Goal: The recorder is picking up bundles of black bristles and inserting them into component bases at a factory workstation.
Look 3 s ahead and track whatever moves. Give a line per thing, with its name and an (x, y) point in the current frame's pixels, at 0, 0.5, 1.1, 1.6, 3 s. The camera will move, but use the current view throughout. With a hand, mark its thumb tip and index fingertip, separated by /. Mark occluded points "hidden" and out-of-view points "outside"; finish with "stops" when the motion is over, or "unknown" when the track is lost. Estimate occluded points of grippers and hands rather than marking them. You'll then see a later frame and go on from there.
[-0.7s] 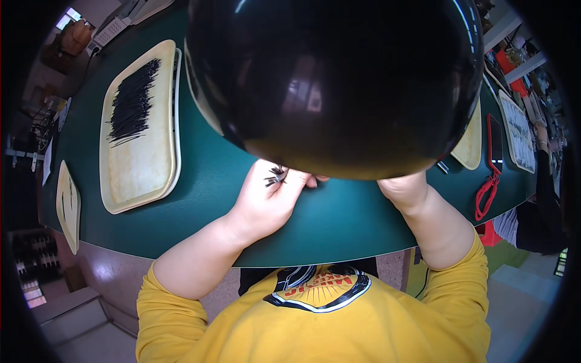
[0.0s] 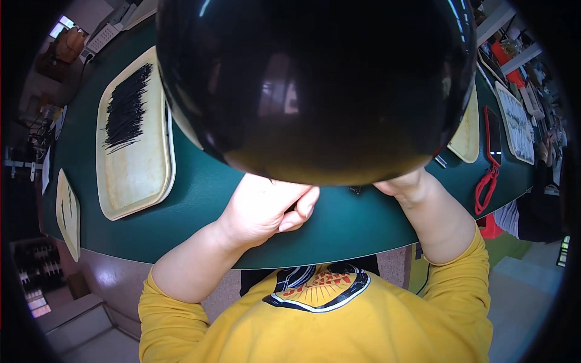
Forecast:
bundle of black bristles: (272, 179) (273, 181) (275, 175) (280, 178) (286, 181)
right hand: (357, 114)/(344, 133) (335, 162)/(333, 167) (353, 124)/(338, 134) (333, 153)/(332, 151) (342, 143)/(337, 152)

